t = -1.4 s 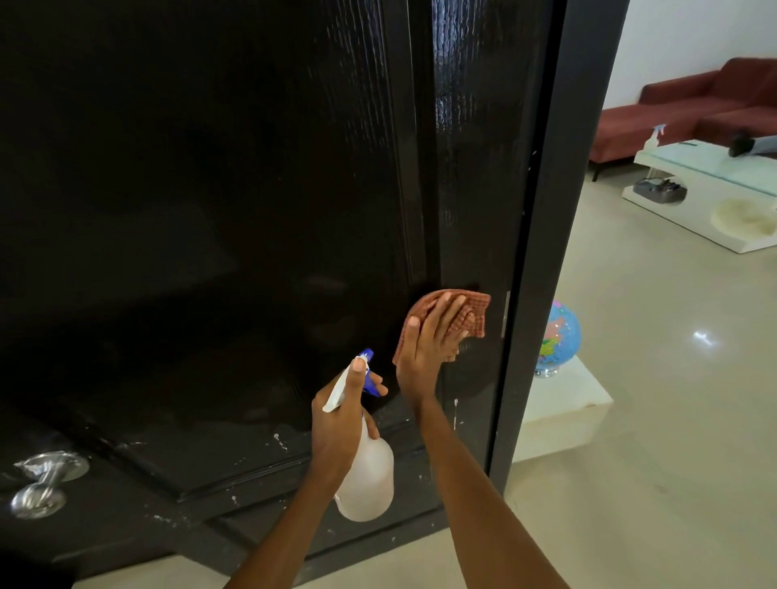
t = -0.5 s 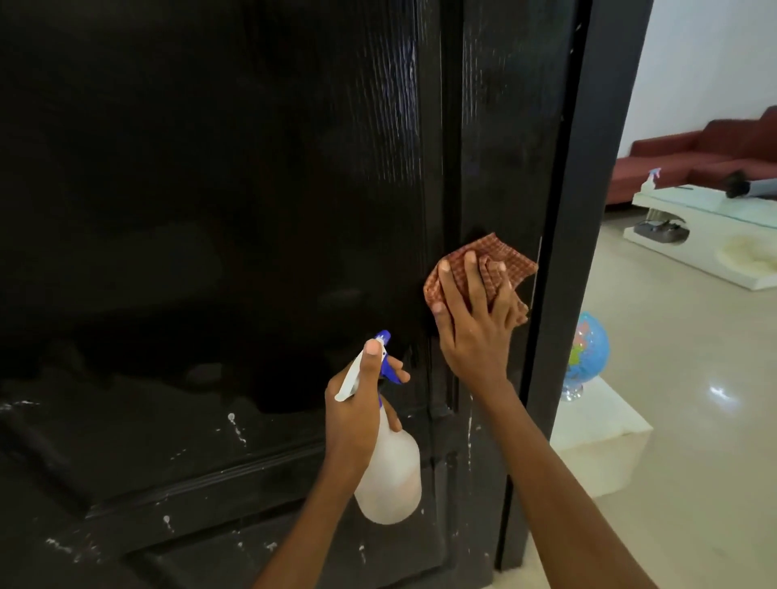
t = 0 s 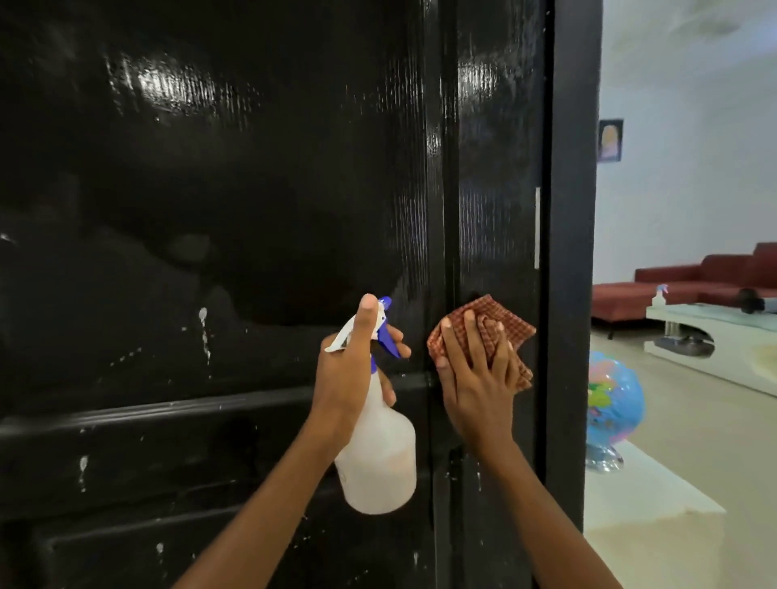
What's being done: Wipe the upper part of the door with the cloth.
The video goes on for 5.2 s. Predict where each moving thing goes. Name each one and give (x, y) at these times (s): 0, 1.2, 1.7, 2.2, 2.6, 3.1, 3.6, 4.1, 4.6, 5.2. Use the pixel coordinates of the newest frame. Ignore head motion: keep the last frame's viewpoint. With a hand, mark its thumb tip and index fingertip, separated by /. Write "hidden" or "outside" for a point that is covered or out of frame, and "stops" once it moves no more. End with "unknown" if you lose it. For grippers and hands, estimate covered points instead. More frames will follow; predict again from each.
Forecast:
white spray bottle with blue nozzle: (375, 425) (392, 505) (367, 504) (319, 485) (259, 509) (247, 531) (271, 546) (324, 523) (229, 572) (253, 551)
red checkered cloth: (482, 342) (511, 394) (488, 381) (473, 401) (405, 327) (424, 293) (449, 359) (473, 303) (347, 397) (442, 409)
left hand: (366, 305)/(396, 342) (398, 376)/(420, 406) (366, 381)/(388, 406) (306, 361)/(335, 399) (243, 373)/(282, 402) (234, 389)/(277, 413) (263, 404)/(300, 431) (316, 395)/(344, 422) (214, 437)/(253, 458) (254, 417)/(280, 454)
right hand: (443, 363)/(454, 324) (475, 389)/(504, 357) (455, 398)/(474, 359) (435, 409)/(457, 371) (364, 335)/(389, 293) (385, 309)/(411, 261) (416, 378)/(430, 334) (442, 321)/(457, 284) (317, 415)/(322, 374) (407, 412)/(426, 374)

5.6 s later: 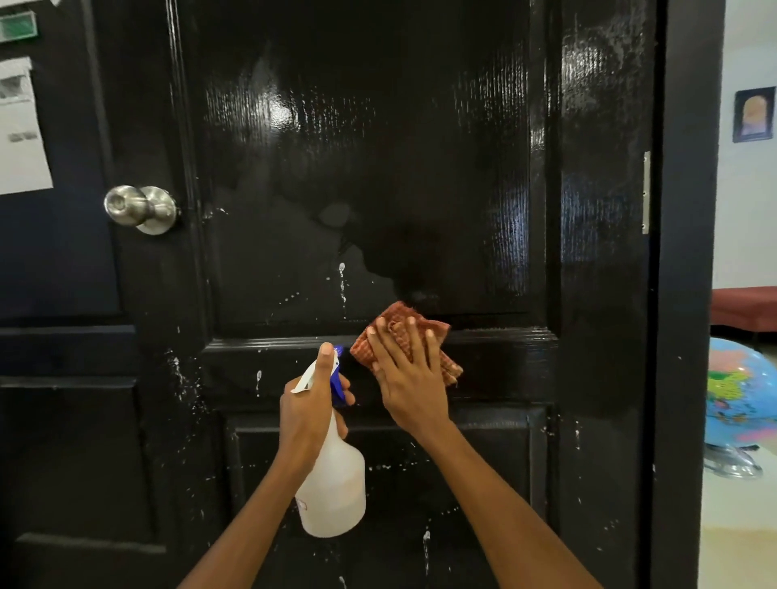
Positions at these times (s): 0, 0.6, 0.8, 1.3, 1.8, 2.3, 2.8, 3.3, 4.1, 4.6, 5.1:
white spray bottle with blue nozzle: (330, 458) (349, 459) (367, 459) (310, 455) (288, 409) (253, 404) (225, 375) (221, 421) (153, 394) (165, 370) (145, 367)
red checkered cloth: (404, 345) (550, 354) (556, 362) (390, 341) (429, 319) (328, 282) (349, 190) (380, 275) (266, 169) (246, 266) (230, 179)
left hand: (327, 351)/(345, 385) (341, 357)/(362, 385) (357, 356)/(378, 383) (300, 345)/(324, 373) (278, 301)/(302, 341) (238, 296)/(267, 330) (211, 265)/(242, 302) (207, 312)/(239, 345) (137, 284)/(178, 313) (146, 263)/(186, 294) (125, 260)/(169, 291)
right hand: (378, 367)/(379, 328) (521, 362)/(530, 330) (520, 359)/(536, 331) (365, 368)/(355, 329) (401, 330)/(420, 293) (300, 315)/(289, 277) (310, 211)/(315, 170) (362, 298)/(358, 259) (233, 188)/(226, 147) (224, 298)/(201, 274) (197, 212)/(196, 178)

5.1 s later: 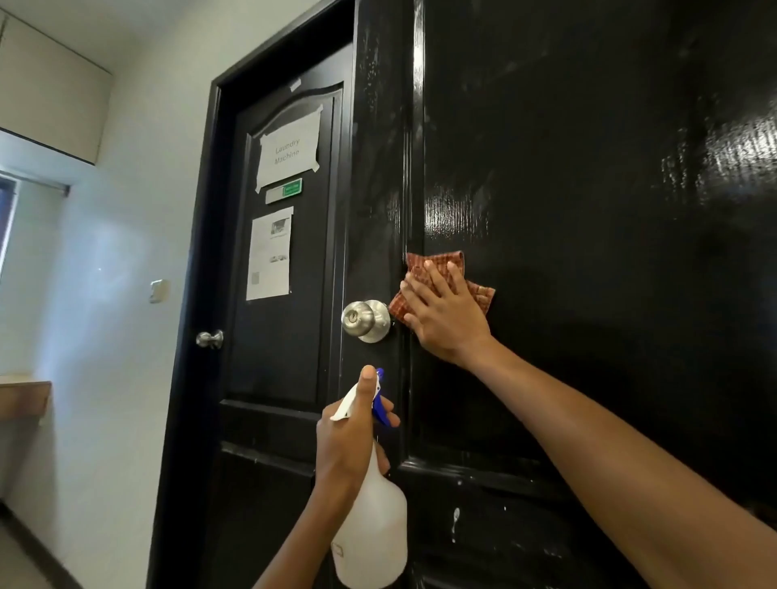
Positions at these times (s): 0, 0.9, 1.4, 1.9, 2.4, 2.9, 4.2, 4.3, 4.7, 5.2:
white spray bottle with blue nozzle: (369, 498) (372, 530) (359, 552) outside outside outside outside outside (324, 572) (276, 524)
red checkered cloth: (439, 293) (423, 345) (447, 349) (443, 459) (570, 479) (674, 540) (432, 457) (435, 457) (484, 483) (378, 398)
left hand: (366, 379)/(390, 409) (369, 408)/(391, 435) (360, 422)/(382, 451) (358, 456)/(381, 487) (423, 484)/(441, 519) (491, 498)/(512, 549) (349, 476)/(368, 508) (348, 470)/(367, 501) (342, 464)/(365, 494) (292, 430)/(318, 459)
right hand: (409, 325)/(409, 292) (396, 372)/(394, 331) (420, 366)/(412, 334) (418, 499)/(409, 458) (549, 517)/(536, 457) (626, 554)/(645, 493) (405, 486)/(396, 437) (405, 487)/(398, 438) (460, 506)/(457, 458) (360, 409)/(359, 369)

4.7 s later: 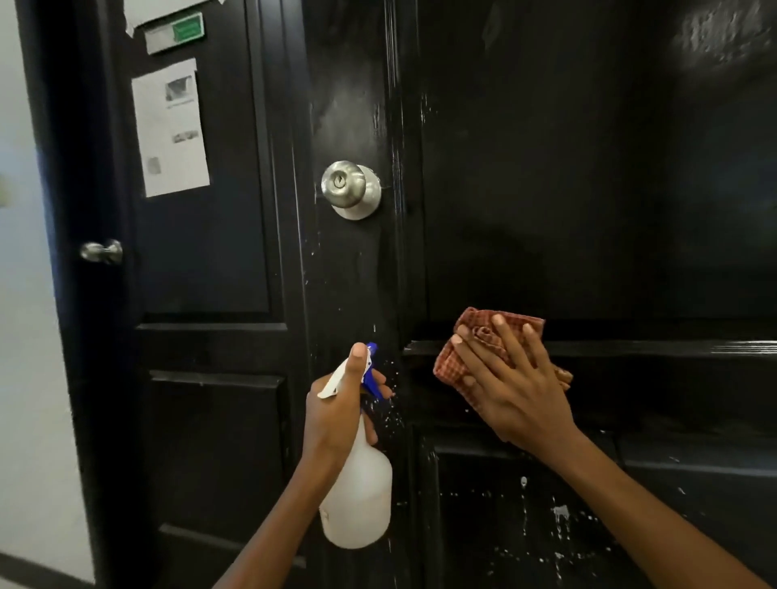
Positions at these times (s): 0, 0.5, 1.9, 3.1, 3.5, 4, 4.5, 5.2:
white spray bottle with blue nozzle: (356, 464) (283, 430) (271, 485) (331, 489) (345, 481) (340, 502) (457, 527) (419, 570)
red checkered cloth: (499, 353) (374, 284) (380, 366) (502, 389) (493, 391) (441, 374) (742, 381) (526, 425)
left hand: (358, 353)/(381, 383) (283, 326)/(317, 356) (275, 376)/(312, 400) (340, 375)/(363, 411) (355, 368)/(378, 403) (343, 383)/(372, 411) (479, 399)/(501, 439) (419, 451)/(445, 478)
right hand: (473, 379)/(469, 335) (352, 299)/(346, 254) (353, 416)/(341, 370) (469, 391)/(495, 346) (456, 397)/(483, 351) (419, 386)/(422, 343) (729, 367)/(759, 336) (488, 451)/(492, 408)

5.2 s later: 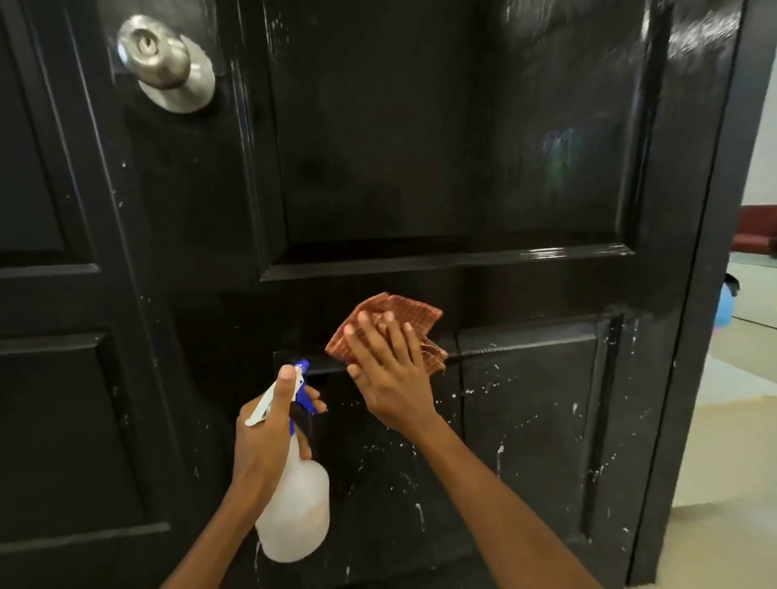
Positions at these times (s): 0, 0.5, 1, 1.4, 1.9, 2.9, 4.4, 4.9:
white spray bottle with blue nozzle: (293, 479) (272, 503) (179, 531) (203, 522) (214, 504) (222, 509) outside outside
red checkered cloth: (387, 335) (504, 358) (302, 384) (380, 379) (319, 369) (346, 387) (246, 486) (277, 333)
left hand: (285, 371)/(314, 394) (263, 398)/(294, 421) (158, 423)/(199, 437) (189, 417)/(225, 433) (204, 400)/(236, 414) (213, 401)/(242, 425) (112, 498)/(150, 501) (145, 534)/(181, 542)
right hand: (354, 364)/(357, 325) (472, 353)/(497, 333) (269, 407)/(281, 361) (343, 377)/(375, 350) (284, 389)/(295, 348) (306, 404)/(315, 363) (259, 529)/(206, 510) (242, 371)/(243, 326)

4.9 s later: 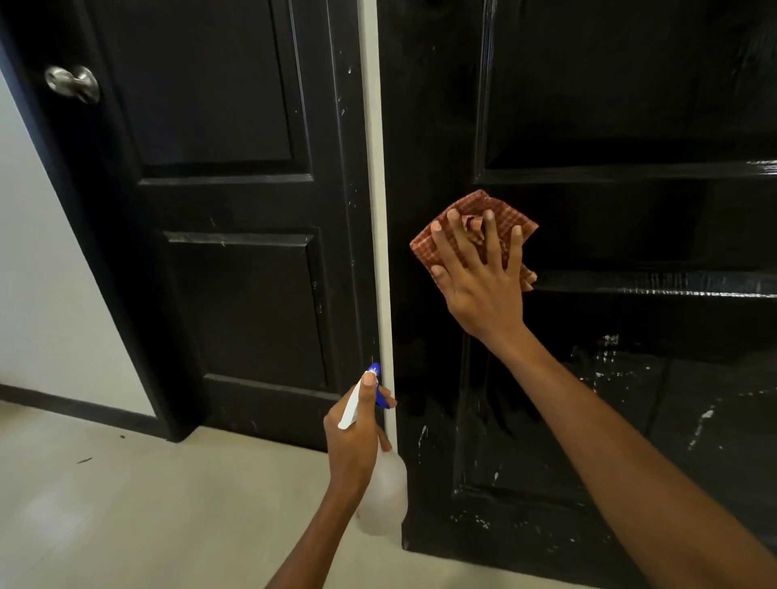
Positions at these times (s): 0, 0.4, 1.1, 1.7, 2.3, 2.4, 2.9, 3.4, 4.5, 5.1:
white spray bottle with blue nozzle: (378, 464) (373, 502) (369, 519) (350, 548) (363, 550) (368, 549) (374, 550) (399, 555) (429, 559) (425, 561)
red checkered cloth: (475, 240) (438, 433) (437, 342) (425, 537) (442, 451) (439, 466) (442, 542) (517, 546) (522, 511) (518, 521)
left hand: (366, 385)/(386, 401) (360, 442)/(372, 449) (357, 455)/(369, 463) (339, 484)/(352, 488) (360, 482)/(373, 489) (366, 483)/(376, 488) (371, 485)/(382, 493) (399, 487)/(411, 498) (437, 489)/(447, 508) (421, 485)/(436, 501)
right hand: (437, 274)/(443, 231) (442, 471)/(409, 442) (409, 366)/(410, 331) (425, 564)/(398, 549) (422, 476)/(418, 441) (426, 501)/(411, 463) (463, 581)/(432, 554) (517, 582)/(488, 549) (489, 526)/(503, 492) (503, 547)/(498, 503)

